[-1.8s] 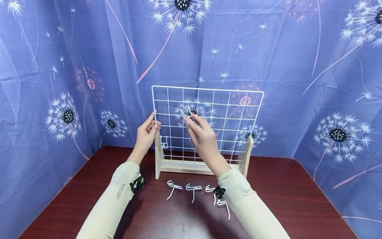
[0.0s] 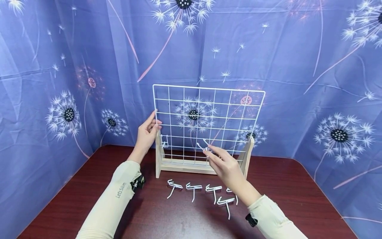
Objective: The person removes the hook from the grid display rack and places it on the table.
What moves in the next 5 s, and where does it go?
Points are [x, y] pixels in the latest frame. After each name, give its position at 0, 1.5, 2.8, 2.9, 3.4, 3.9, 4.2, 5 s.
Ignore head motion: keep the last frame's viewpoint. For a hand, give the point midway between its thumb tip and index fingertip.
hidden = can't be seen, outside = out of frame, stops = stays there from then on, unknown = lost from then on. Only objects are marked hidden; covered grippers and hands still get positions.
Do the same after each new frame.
white metal hook: [205, 147] [208, 178] [203, 197] [203, 198] [204, 198] [204, 200] stops
right hand: [208, 155] [213, 185] [208, 203] [209, 204] [207, 207] [208, 212] stops

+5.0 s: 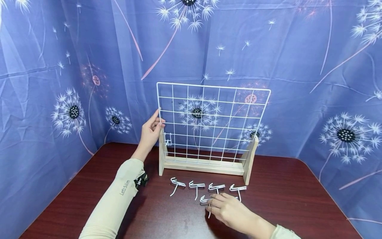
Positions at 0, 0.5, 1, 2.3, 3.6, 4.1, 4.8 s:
right hand: [211, 211] [208, 194] [205, 177] [184, 149] [168, 144] stops

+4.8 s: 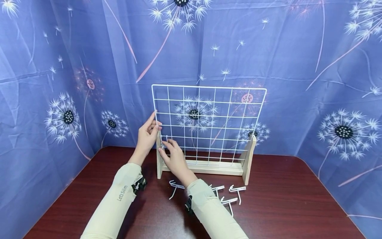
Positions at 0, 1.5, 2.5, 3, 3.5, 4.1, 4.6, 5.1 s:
white metal hook: [164, 143] [165, 140] [165, 138] [166, 139] [173, 142] [182, 150] [184, 158] [183, 170]
right hand: [162, 145] [164, 143] [166, 142] [168, 143] [175, 147] [185, 154] [189, 165] [188, 177]

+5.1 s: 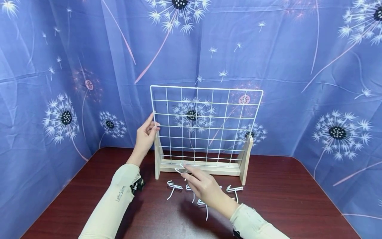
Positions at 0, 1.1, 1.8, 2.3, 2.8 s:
white metal hook: [181, 170] [179, 193] [180, 199] stops
right hand: [186, 177] [184, 200] [185, 205] [185, 206] [185, 211]

